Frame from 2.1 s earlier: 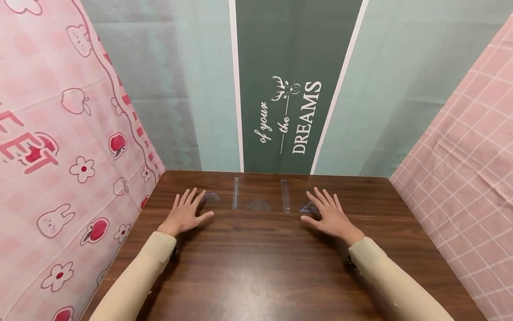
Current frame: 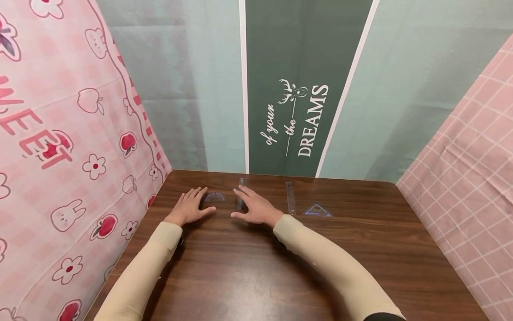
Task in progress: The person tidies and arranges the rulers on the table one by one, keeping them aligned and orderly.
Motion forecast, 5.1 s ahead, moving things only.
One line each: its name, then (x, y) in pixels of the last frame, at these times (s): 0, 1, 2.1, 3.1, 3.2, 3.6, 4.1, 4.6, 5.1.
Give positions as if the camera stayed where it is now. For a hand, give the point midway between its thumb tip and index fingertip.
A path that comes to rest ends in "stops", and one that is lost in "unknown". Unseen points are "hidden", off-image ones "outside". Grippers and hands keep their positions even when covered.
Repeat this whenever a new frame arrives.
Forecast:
purple-tinted clear protractor: (215, 197) (215, 197) (216, 198) (217, 200) (217, 200) (218, 201) (219, 203) (221, 204) (225, 209)
left hand: (213, 199) (213, 198) (213, 201) (213, 203) (214, 203) (215, 204) (216, 206) (219, 208) (223, 213)
right hand: (236, 204) (225, 202) (227, 202) (227, 204) (227, 204) (227, 205) (228, 206) (230, 207) (234, 213)

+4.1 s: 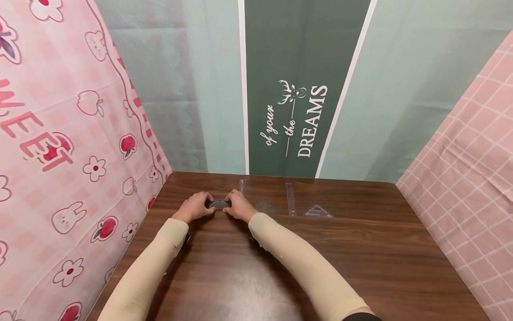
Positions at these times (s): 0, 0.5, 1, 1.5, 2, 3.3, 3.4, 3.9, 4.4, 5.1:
purple-tinted clear protractor: (219, 204) (221, 205) (225, 210) (226, 218) (228, 226) (224, 243) (224, 244) (222, 246) stops
left hand: (216, 207) (219, 209) (223, 214) (223, 222) (225, 228) (220, 246) (220, 247) (218, 249) (218, 252) (217, 253)
right hand: (228, 207) (230, 208) (235, 214) (237, 223) (239, 230) (235, 249) (235, 249) (233, 251) stops

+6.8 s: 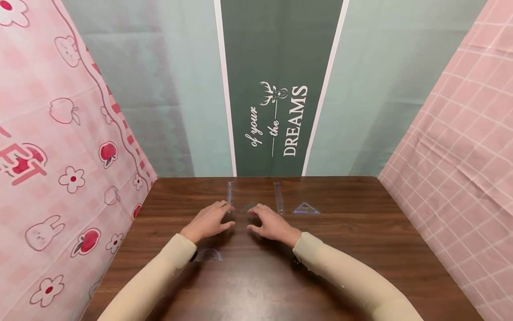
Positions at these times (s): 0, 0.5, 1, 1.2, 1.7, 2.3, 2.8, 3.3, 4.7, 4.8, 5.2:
left hand: (238, 220) (247, 207) (252, 207) (252, 208) (253, 209) (252, 211) (252, 212) (253, 211) (253, 215) stops
right hand: (252, 222) (262, 211) (263, 208) (262, 209) (262, 212) (262, 212) (262, 213) (261, 213) (263, 216) stops

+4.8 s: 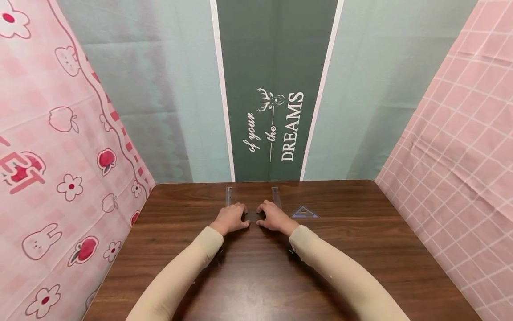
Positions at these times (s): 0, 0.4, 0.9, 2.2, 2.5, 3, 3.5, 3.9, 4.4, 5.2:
clear protractor: (252, 216) (252, 220) (250, 221) (245, 237) (244, 243) (243, 250) (242, 254) stops
left hand: (251, 219) (250, 223) (249, 224) (243, 240) (241, 246) (241, 253) stops
right hand: (262, 221) (261, 224) (259, 226) (255, 241) (254, 247) (253, 255) stops

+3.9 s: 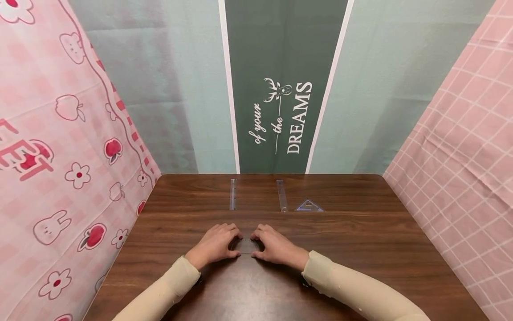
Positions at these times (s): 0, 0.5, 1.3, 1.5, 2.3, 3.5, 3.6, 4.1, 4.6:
left hand: (244, 249) (243, 249) (245, 246) (246, 242) (243, 214) (234, 190) (234, 189) (234, 184) (235, 183)
right hand: (256, 251) (256, 251) (255, 250) (254, 248) (249, 229) (243, 212) (243, 212) (240, 208) (239, 208)

